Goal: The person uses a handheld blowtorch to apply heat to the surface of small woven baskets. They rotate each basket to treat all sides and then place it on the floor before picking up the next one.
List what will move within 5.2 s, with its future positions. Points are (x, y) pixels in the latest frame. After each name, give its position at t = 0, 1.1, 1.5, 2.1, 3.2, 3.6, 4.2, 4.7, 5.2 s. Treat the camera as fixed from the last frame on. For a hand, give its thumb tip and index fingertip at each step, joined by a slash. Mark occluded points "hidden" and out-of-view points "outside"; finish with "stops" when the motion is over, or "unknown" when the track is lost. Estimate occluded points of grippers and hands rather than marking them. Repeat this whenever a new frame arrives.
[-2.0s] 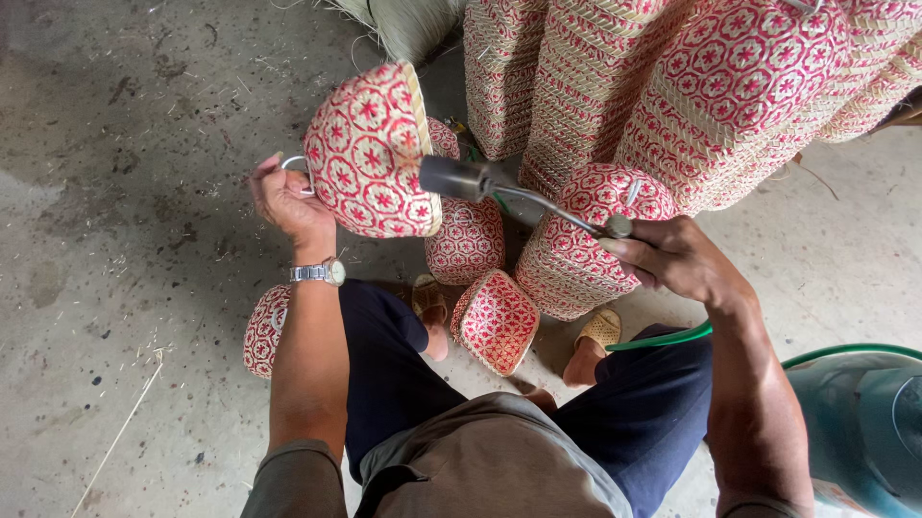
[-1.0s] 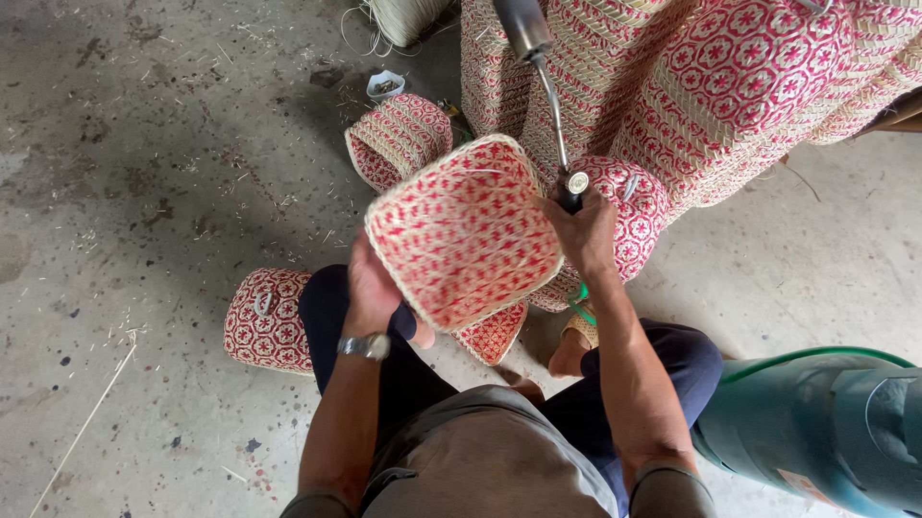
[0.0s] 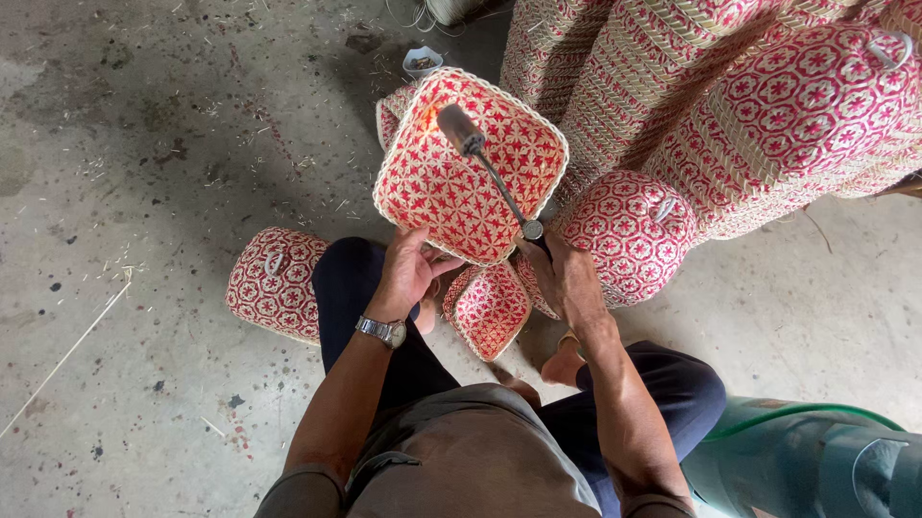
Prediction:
gas blowtorch with green hose: (498, 184) (492, 216) (506, 186) (501, 178) (538, 165) (559, 154) (705, 198) (719, 205) (607, 226)
red and cream woven basket: (470, 167) (414, 134) (399, 131) (433, 135) (471, 147) (453, 150) (458, 65) (408, 106) (418, 136)
left hand: (425, 226)/(427, 210) (394, 215)/(358, 193) (386, 213)/(346, 198) (411, 212)/(391, 194) (428, 208)/(410, 185) (408, 201)/(398, 181) (347, 79)/(339, 54) (368, 48)/(366, 30) (393, 68)/(390, 60)
right hand: (523, 249)/(530, 246) (517, 259)/(533, 247) (532, 247)/(551, 245) (531, 236)/(545, 236) (547, 231)/(564, 223) (581, 240)/(581, 226) (690, 260)/(674, 286) (701, 276)/(684, 298) (632, 301)/(626, 315)

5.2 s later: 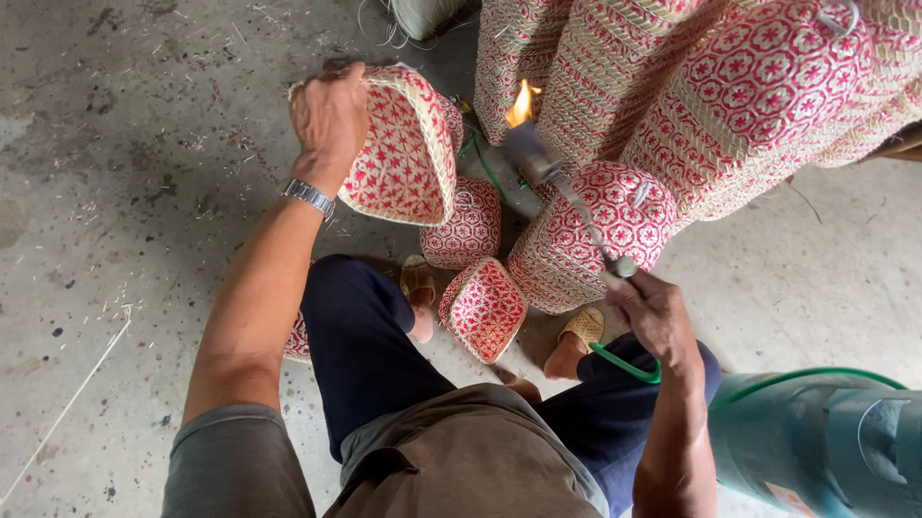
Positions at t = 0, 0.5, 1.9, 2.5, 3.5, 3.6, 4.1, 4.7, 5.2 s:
gas blowtorch with green hose: (579, 210) (534, 207) (558, 160) (532, 189) (506, 205) (522, 192) (530, 158) (471, 130) (553, 124)
red and cream woven basket: (392, 144) (394, 106) (341, 114) (346, 76) (357, 104) (355, 107) (360, 100) (433, 96) (228, 141)
left hand: (360, 81)/(358, 74) (366, 102)/(372, 81) (256, 141)/(274, 119) (275, 130)/(301, 102) (320, 139)/(328, 124) (306, 139)/(319, 125) (353, 161)/(351, 143) (396, 202)/(409, 180) (257, 206)/(251, 194)
right hand: (610, 280)/(607, 295) (572, 260)/(569, 271) (618, 218)/(618, 245) (584, 243)/(579, 247) (560, 246)/(555, 246) (572, 236)/(567, 236) (595, 217)/(592, 223) (520, 185)/(518, 172) (584, 198)/(588, 215)

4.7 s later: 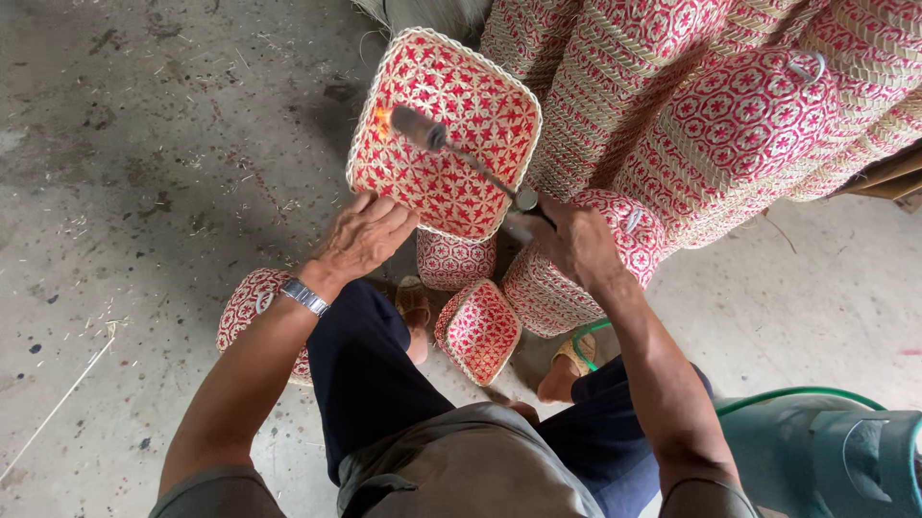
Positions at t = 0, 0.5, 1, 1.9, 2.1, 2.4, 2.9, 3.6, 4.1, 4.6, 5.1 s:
gas blowtorch with green hose: (480, 168) (555, 167) (494, 192) (495, 214) (493, 214) (503, 209) (537, 202) (568, 231) (570, 227) (520, 237) (508, 228)
red and cream woven basket: (444, 135) (247, 164) (199, 241) (271, 329) (259, 328) (266, 319) (252, 306) stops
red and cream woven basket: (478, 331) (478, 331) (478, 331) (478, 331) (478, 331) (478, 331) (478, 331) (477, 322) (473, 359) (454, 213) (464, 205)
left hand: (402, 231)/(416, 211) (266, 228)/(261, 216) (174, 301)/(181, 295) (250, 363)/(221, 378) (310, 322)/(247, 306) (281, 299)/(254, 286) (310, 254)/(281, 234) (462, 330)/(447, 294) (440, 339)/(435, 331) (413, 263)/(411, 251) (437, 257)/(432, 243)
right hand: (523, 222)/(521, 210) (582, 236)/(585, 253) (533, 251)/(537, 265) (533, 271)/(535, 274) (528, 271)/(531, 275) (536, 268)/(537, 271) (554, 267)/(556, 277) (577, 293)/(580, 294) (585, 297)/(586, 295) (543, 299)/(550, 282) (516, 287)/(525, 267)

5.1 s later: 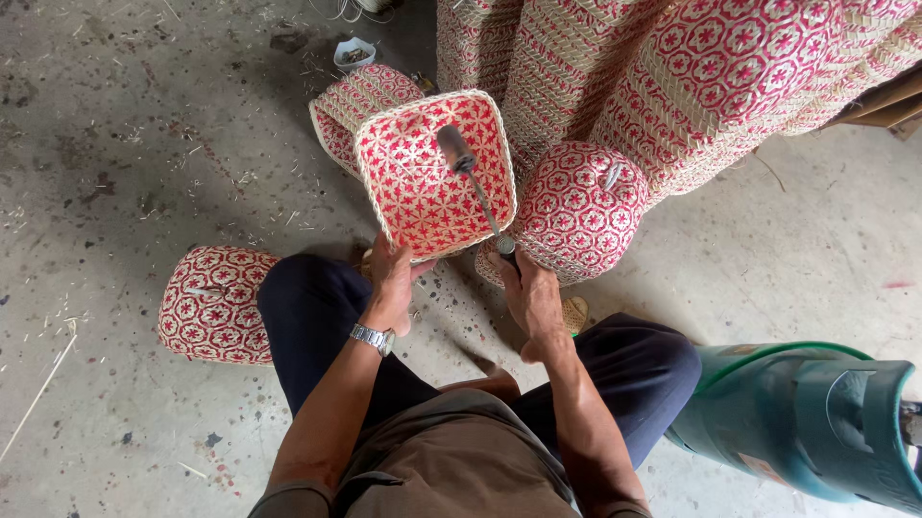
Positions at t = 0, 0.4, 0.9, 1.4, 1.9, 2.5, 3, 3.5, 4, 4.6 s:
gas blowtorch with green hose: (484, 201) (457, 228) (493, 201) (494, 179) (498, 195) (512, 202) (509, 202) (481, 165) (584, 112) (528, 124)
red and cream woven basket: (435, 176) (422, 168) (407, 167) (410, 155) (385, 123) (348, 109) (356, 118) (417, 156) (459, 181) (490, 265)
left hand: (410, 237)/(404, 219) (401, 237)/(386, 215) (390, 233)/(365, 213) (388, 224)/(362, 197) (383, 219)/(331, 182) (348, 197)/(324, 165) (340, 195)/(323, 163) (394, 231)/(393, 207) (469, 272)/(464, 240) (409, 249)/(406, 232)
right hand: (497, 265)/(506, 242) (499, 273)/(503, 262) (513, 255)/(523, 248) (510, 238)/(523, 227) (518, 253)/(527, 247) (542, 261)/(544, 266) (542, 259)/(545, 268) (511, 234)/(520, 232) (537, 183)/(558, 207) (538, 202)/(552, 189)

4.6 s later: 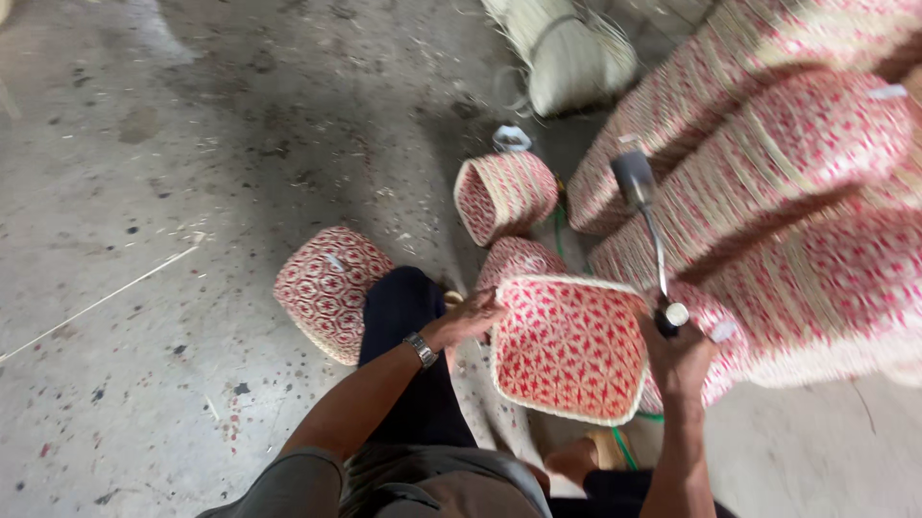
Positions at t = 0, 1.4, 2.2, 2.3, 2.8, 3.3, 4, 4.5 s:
gas blowtorch with green hose: (657, 248) (590, 294) (600, 278) (572, 272) (629, 337) (648, 338) (646, 333) (635, 328)
red and cream woven basket: (571, 350) (514, 214) (534, 242) (540, 251) (514, 217) (517, 197) (548, 213) (528, 213)
left hand: (502, 304)/(500, 289) (471, 268)/(454, 248) (490, 281)/(479, 267) (494, 285)/(483, 272) (456, 214)/(449, 207) (474, 151)/(470, 160) (529, 161)/(545, 130) (548, 193)/(542, 152)
right hand: (640, 314)/(656, 309) (594, 350)/(607, 349) (594, 337)/(603, 342) (582, 333)/(594, 330) (642, 392)/(635, 422) (666, 392)/(652, 418) (667, 395)/(654, 420) (652, 386)/(644, 409)

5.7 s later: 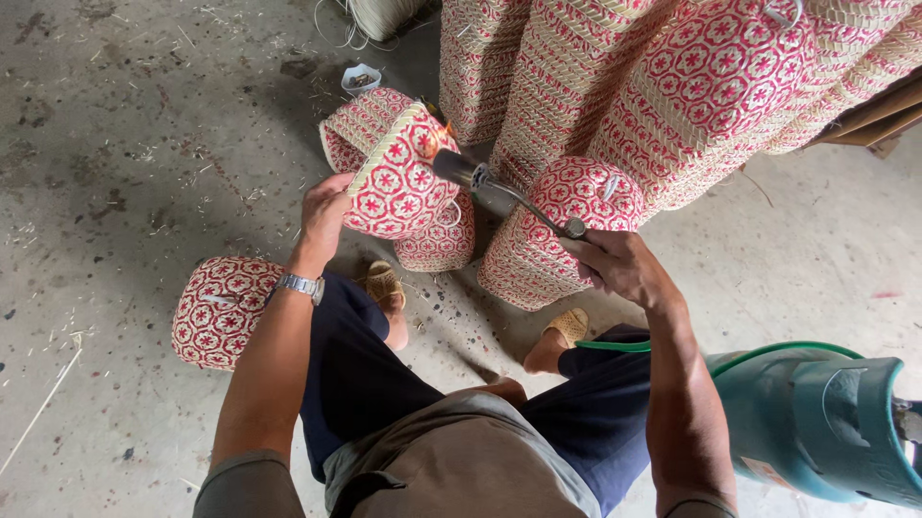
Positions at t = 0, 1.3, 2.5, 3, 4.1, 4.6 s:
gas blowtorch with green hose: (521, 201) (542, 187) (496, 204) (498, 218) (512, 217) (538, 147)
red and cream woven basket: (399, 173) (357, 160) (332, 120) (332, 124) (344, 126) (363, 157)
left hand: (348, 196)/(362, 177) (280, 191)/(298, 175) (293, 177)/(308, 151) (281, 176)/(294, 156) (279, 157)/(290, 152) (266, 175)/(279, 169)
right hand: (568, 244)/(578, 266) (592, 242)/(596, 268) (540, 268)/(541, 271) (549, 266)/(550, 278) (562, 261)/(565, 276) (594, 192)/(596, 221)

